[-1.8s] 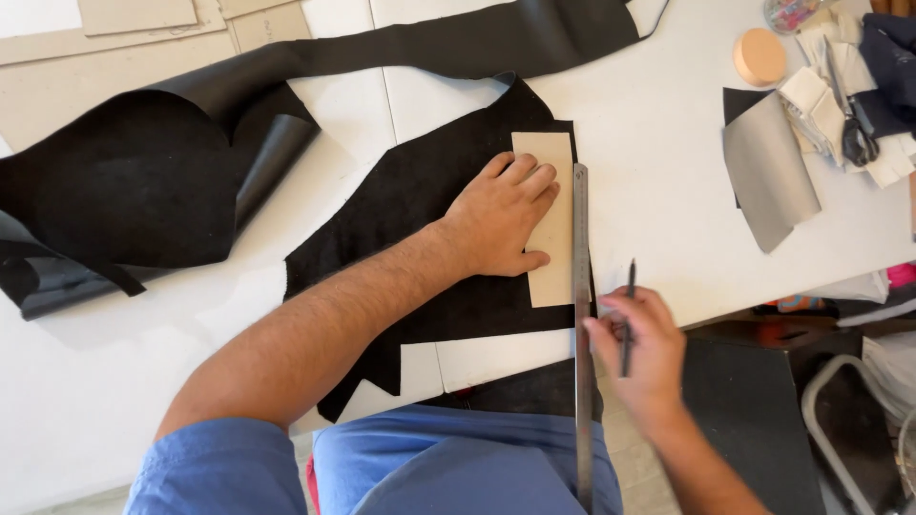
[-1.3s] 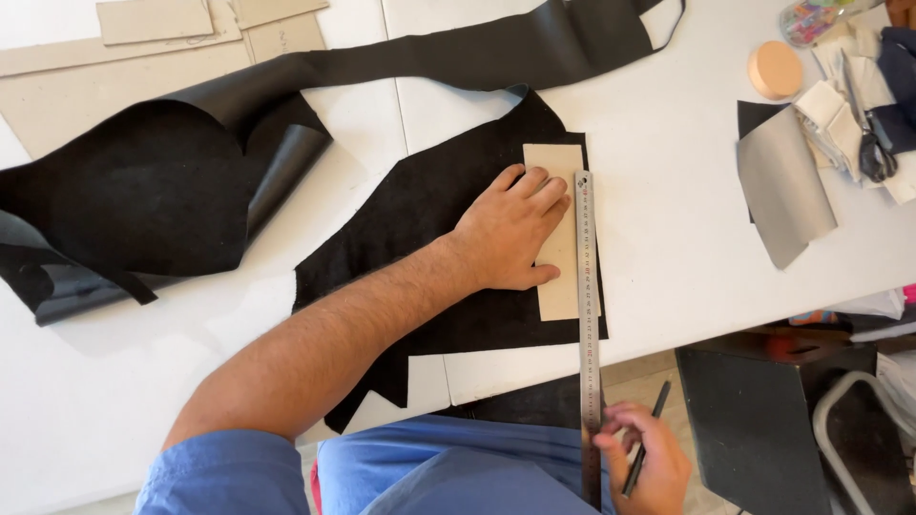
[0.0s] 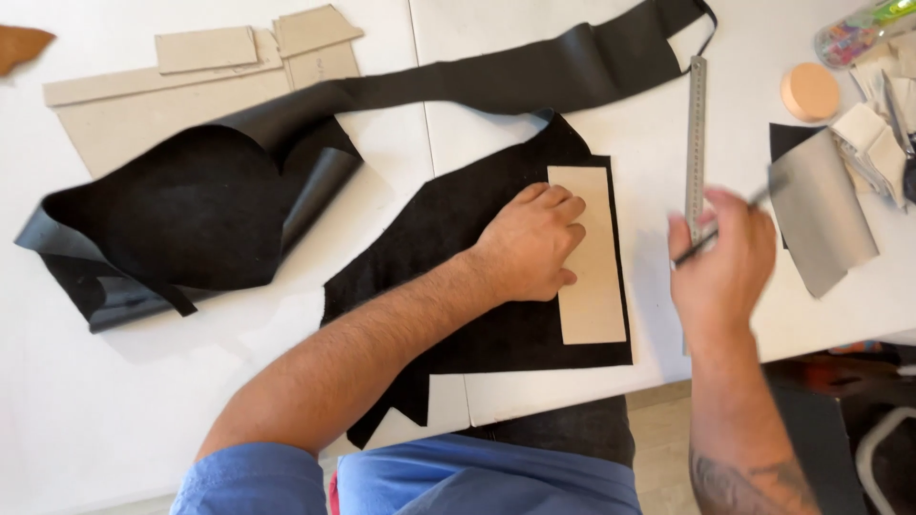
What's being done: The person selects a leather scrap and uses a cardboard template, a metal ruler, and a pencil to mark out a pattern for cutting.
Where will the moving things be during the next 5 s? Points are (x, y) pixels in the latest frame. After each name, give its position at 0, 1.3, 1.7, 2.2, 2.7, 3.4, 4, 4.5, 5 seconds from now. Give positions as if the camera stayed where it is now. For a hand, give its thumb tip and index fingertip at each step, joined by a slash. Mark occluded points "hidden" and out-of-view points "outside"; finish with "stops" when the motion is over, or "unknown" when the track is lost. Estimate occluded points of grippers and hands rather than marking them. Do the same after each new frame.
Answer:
metal ruler: (694, 197) (693, 208) (723, 245) (595, 297) (587, 297) (581, 305) (572, 302) stops
black pencil: (723, 226) (730, 266) (777, 344) (653, 389) (614, 412) (600, 434) (592, 436) stops
large black leather piece with a long strip: (236, 186) (252, 176) stops
left hand: (572, 283)/(566, 241) (569, 284)/(561, 241) (567, 284)/(556, 244) (572, 284)/(563, 237) (562, 277)/(562, 236) (557, 273)/(563, 238) stops
right hand: (675, 216)/(702, 194) (692, 271)/(710, 261) (725, 343)/(740, 327) (606, 392)/(623, 378) (579, 414)/(589, 395) (594, 430)/(577, 419) (590, 428)/(571, 422) stops

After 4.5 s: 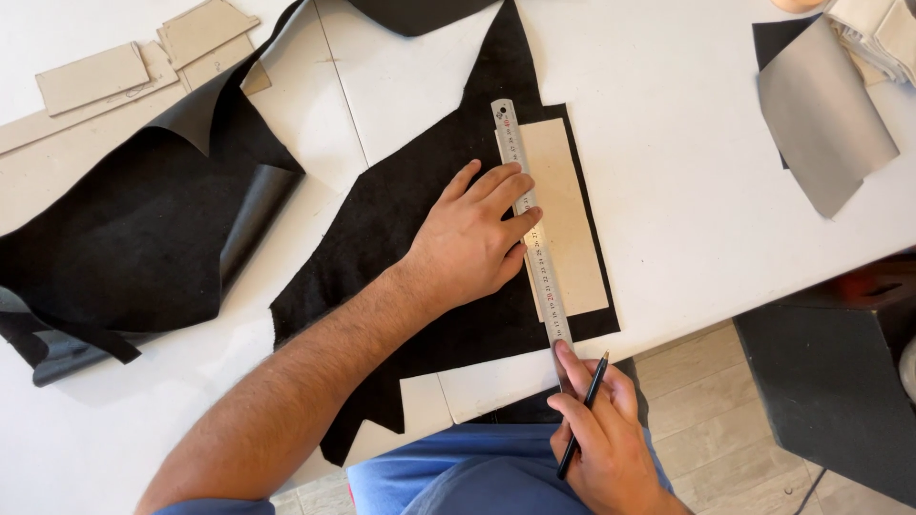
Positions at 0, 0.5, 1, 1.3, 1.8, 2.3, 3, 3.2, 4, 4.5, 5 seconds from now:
right hand: (579, 404)/(557, 406) (581, 404)/(556, 407) (584, 408)/(558, 408) (583, 409)/(556, 409) (577, 405)/(552, 412) (573, 403)/(550, 409) (576, 406)/(551, 409) (577, 405)/(551, 409) (576, 406)/(552, 409) (576, 407)/(553, 412) (547, 418)/(551, 405)

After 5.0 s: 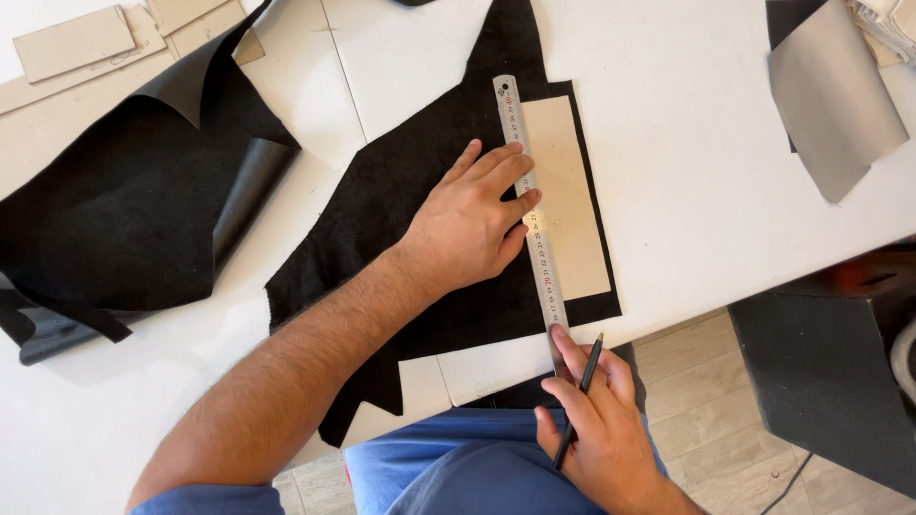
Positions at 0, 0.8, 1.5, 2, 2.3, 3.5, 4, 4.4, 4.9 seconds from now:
black pencil: (578, 401) (618, 281) (544, 279) (530, 275) (528, 274) (536, 238) (531, 240) (596, 341) (563, 346)
left hand: (524, 225)/(535, 199) (544, 247)/(538, 196) (542, 247)/(537, 198) (538, 245)/(537, 198) (537, 246)/(537, 199) (531, 221)/(538, 201) (528, 219)/(537, 201) (514, 206)/(540, 200) (508, 207)/(543, 199)
right hand: (546, 401)/(550, 388) (570, 288)/(569, 291) (525, 286)/(551, 297) (523, 283)/(550, 289) (521, 286)/(549, 291) (520, 249)/(541, 253) (519, 255)/(546, 261) (569, 314)/(566, 302) (553, 313)/(551, 313)

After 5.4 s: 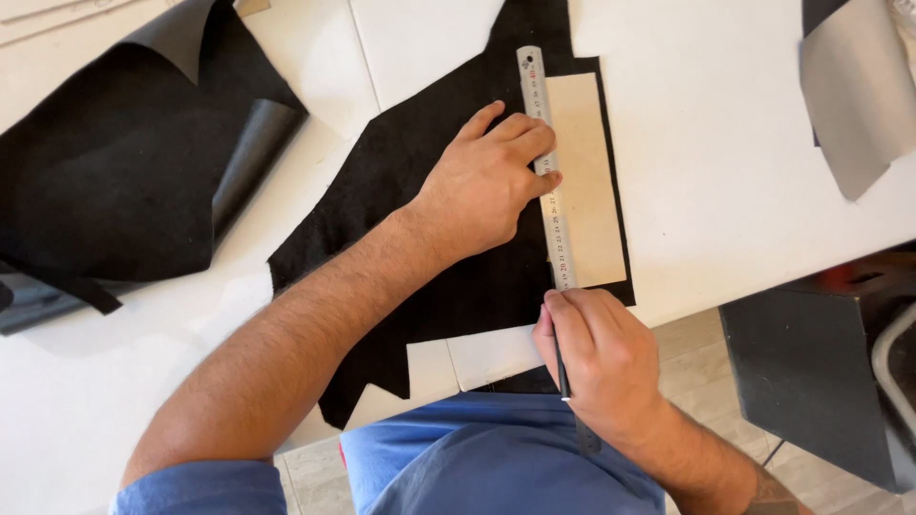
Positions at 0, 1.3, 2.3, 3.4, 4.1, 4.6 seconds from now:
black pencil: (557, 335) (678, 265) (588, 140) (629, 51) (570, 104) (563, 92)
left hand: (521, 194)/(556, 184) (541, 219)/(546, 193) (555, 247)/(556, 80) (560, 245)/(565, 239) (586, 257)/(566, 212) (593, 250)/(562, 232)
right hand: (553, 298)/(551, 296) (652, 240)/(652, 239) (561, 148)/(558, 152) (598, 65)/(586, 76) (549, 116)/(545, 128) (538, 106)/(534, 109)

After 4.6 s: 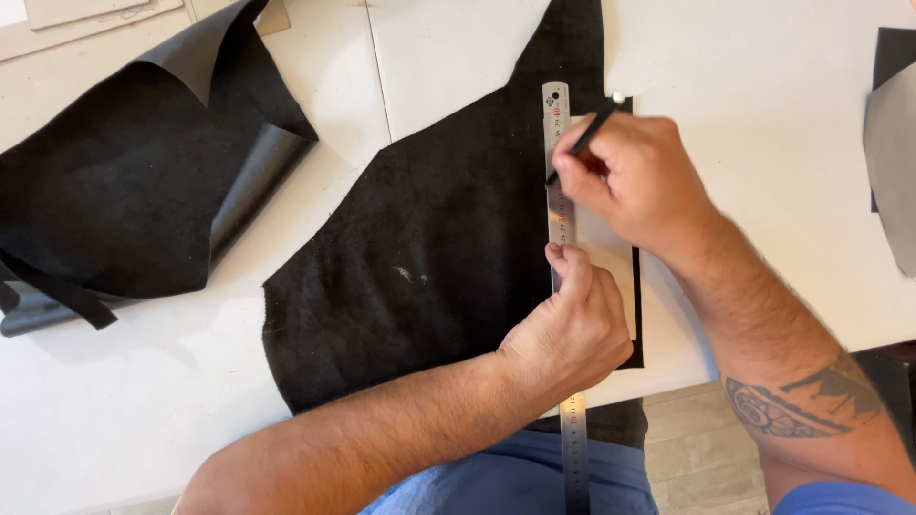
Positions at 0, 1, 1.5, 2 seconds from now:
black pencil: (585, 139) (574, 67) stops
right hand: (557, 151)/(552, 153) (554, 92)/(549, 99) (551, 86)/(549, 95) (555, 83)/(553, 92)

